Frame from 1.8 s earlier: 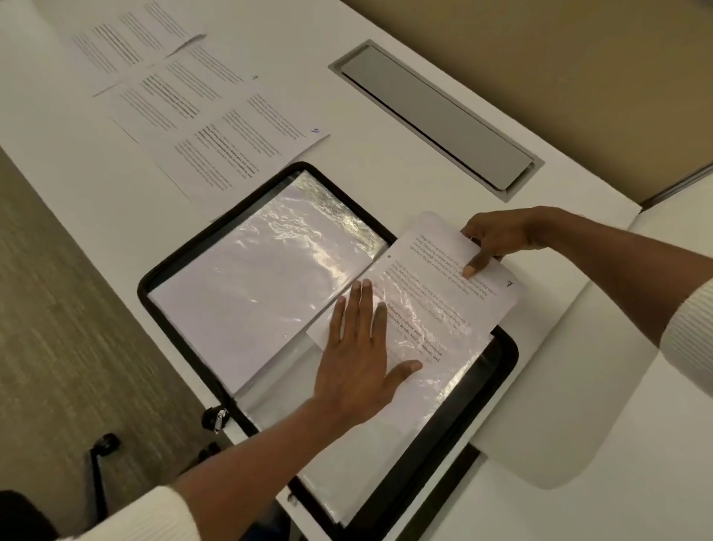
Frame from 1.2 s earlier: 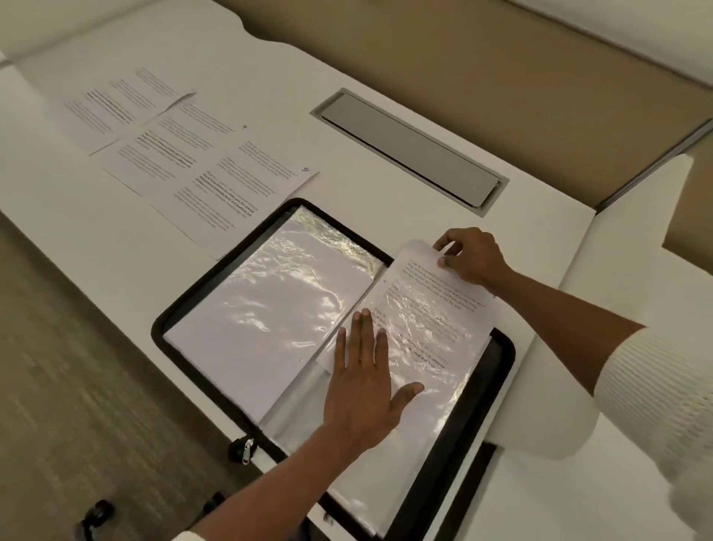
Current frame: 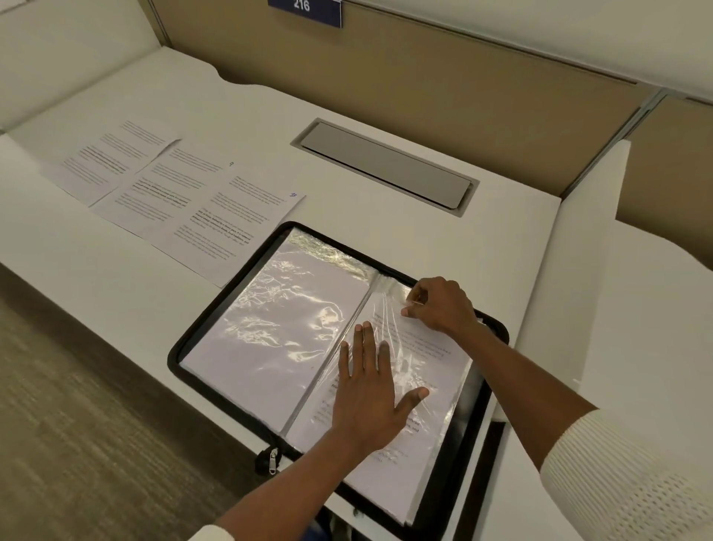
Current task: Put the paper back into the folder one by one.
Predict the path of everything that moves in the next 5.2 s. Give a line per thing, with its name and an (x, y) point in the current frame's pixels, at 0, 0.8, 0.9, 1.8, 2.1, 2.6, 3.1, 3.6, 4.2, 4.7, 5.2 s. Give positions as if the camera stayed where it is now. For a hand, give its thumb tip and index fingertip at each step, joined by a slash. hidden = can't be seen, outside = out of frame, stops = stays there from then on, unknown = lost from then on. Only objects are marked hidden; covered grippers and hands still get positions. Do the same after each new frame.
printed sheet numbered 7: (396, 396) (394, 409) (394, 409) (322, 350) (291, 332) (286, 328) (297, 268) stops
clear plastic sleeve: (384, 396) (384, 395) (386, 394) (323, 343) (295, 331) (288, 325) (292, 256) stops
left hand: (425, 385)/(384, 336) (421, 386)/(383, 337) (420, 386)/(384, 335) (329, 331)/(314, 332) (251, 299)/(234, 302) (247, 304)/(231, 293) (233, 295)/(227, 299) (152, 246)/(139, 253) (69, 151)/(56, 150) (101, 155)/(70, 139) (101, 155)/(80, 147)
right hand: (399, 314)/(410, 304) (427, 328)/(453, 310) (428, 338)/(470, 300) (375, 357)/(358, 333) (289, 397)/(301, 345) (268, 377)/(282, 351) (235, 340)/(241, 329) (166, 283)/(172, 272) (107, 164)/(123, 161) (134, 140)/(162, 147) (128, 142)/(136, 145)

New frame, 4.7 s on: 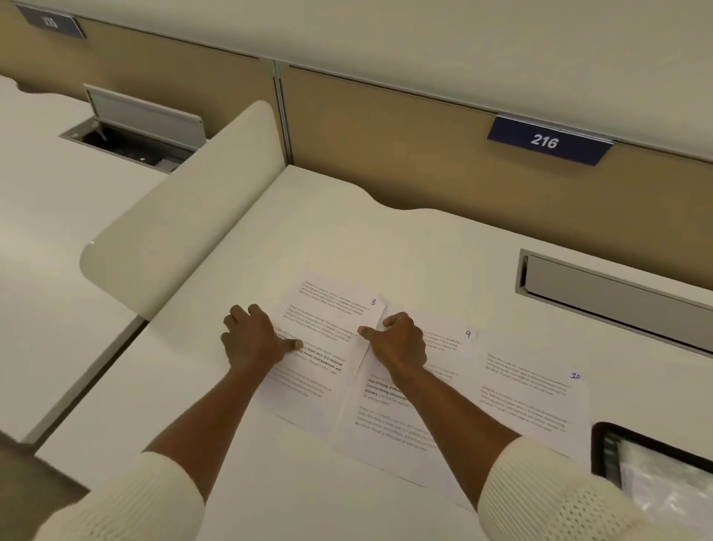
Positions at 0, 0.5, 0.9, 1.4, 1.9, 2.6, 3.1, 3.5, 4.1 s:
printed sheet numbered 8: (315, 351) (311, 347) (319, 335) (452, 426) outside outside outside outside outside
left hand: (304, 345)/(254, 325) (299, 342)/(263, 330) (296, 331)/(277, 330) (417, 400)/(410, 396) (630, 525)/(620, 522) outside outside outside outside
right hand: (359, 325)/(384, 325) (347, 327)/(359, 330) (369, 340)/(377, 338) (525, 440)/(529, 436) outside outside outside outside outside

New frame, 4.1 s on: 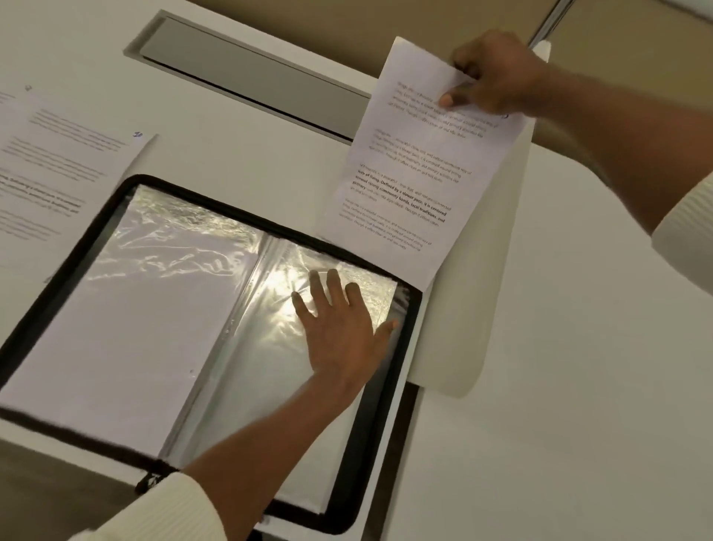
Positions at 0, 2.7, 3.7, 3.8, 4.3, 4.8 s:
printed sheet numbered 8: (423, 167) (348, 192) (353, 201) (354, 212) (337, 245) (307, 304)
left hand: (391, 316)/(346, 290) (365, 307)/(351, 315) (383, 300)/(355, 311) (382, 304)/(352, 308) (400, 354)/(356, 292) (402, 351)/(356, 289)
right hand: (447, 112)/(469, 101) (370, 147)/(375, 140) (374, 148)/(376, 142) (374, 154)/(375, 149) (354, 192)/(349, 185) (333, 245)/(328, 237)

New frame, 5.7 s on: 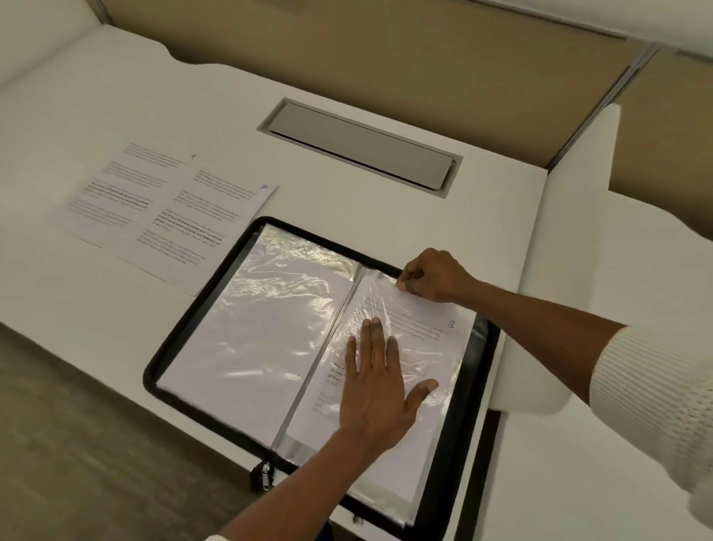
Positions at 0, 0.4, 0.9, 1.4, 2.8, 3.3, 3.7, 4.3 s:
printed sheet numbered 8: (381, 382) (379, 403) (376, 407) (372, 407) (264, 343) (275, 338) (275, 324) (275, 324)
clear plastic sleeve: (377, 393) (376, 396) (375, 397) (375, 389) (266, 336) (276, 332) (277, 318) (277, 318)
left hand: (431, 378)/(390, 333) (431, 380)/(391, 335) (432, 387)/(393, 338) (423, 376)/(389, 342) (212, 314)/(202, 318) (206, 343)/(209, 319) (185, 287)/(178, 297) (68, 193)/(51, 187)
right hand: (401, 287)/(399, 286) (396, 313)/(400, 303) (412, 319)/(417, 307) (425, 312)/(464, 288) (255, 405)/(270, 361) (268, 396)/(274, 365) (194, 313)/(209, 298) (73, 232)/(93, 204)

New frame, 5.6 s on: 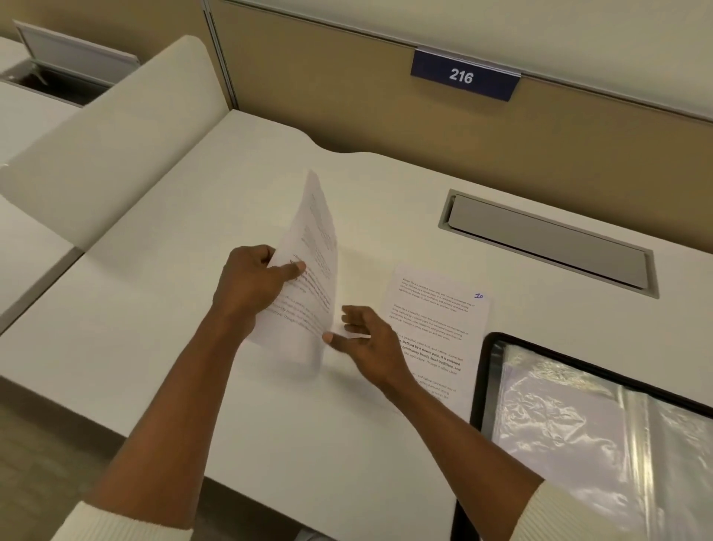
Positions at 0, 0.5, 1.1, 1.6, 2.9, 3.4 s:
printed sheet numbered 9: (299, 279) (389, 310) (533, 436) (643, 485) (699, 476) outside
left hand: (307, 266)/(295, 269) (374, 304)/(375, 296) (503, 404)/(494, 401) (632, 465)/(626, 462) (679, 454)/(668, 449) outside/(698, 467)
right hand: (325, 335)/(344, 310) (427, 333)/(421, 314) (597, 468)/(599, 444) outside outside outside

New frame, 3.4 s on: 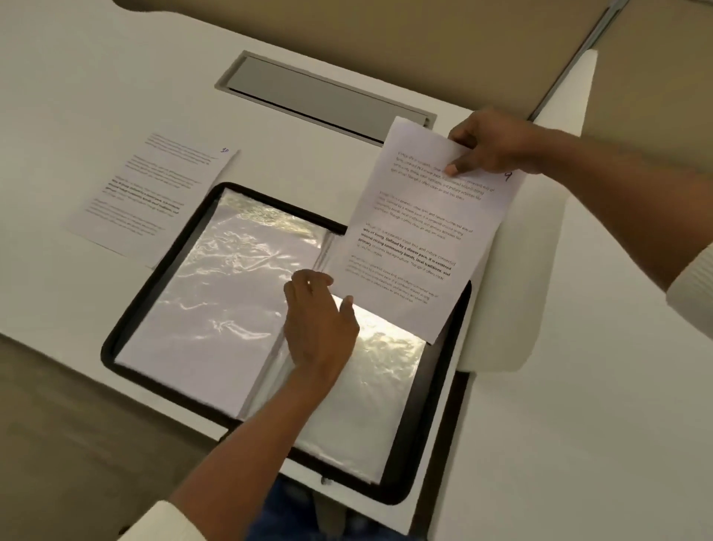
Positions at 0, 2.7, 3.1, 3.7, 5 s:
printed sheet numbered 9: (421, 229) hidden hidden (403, 193) (411, 203)
clear plastic sleeve: (351, 374) hidden hidden (355, 349) (355, 350)

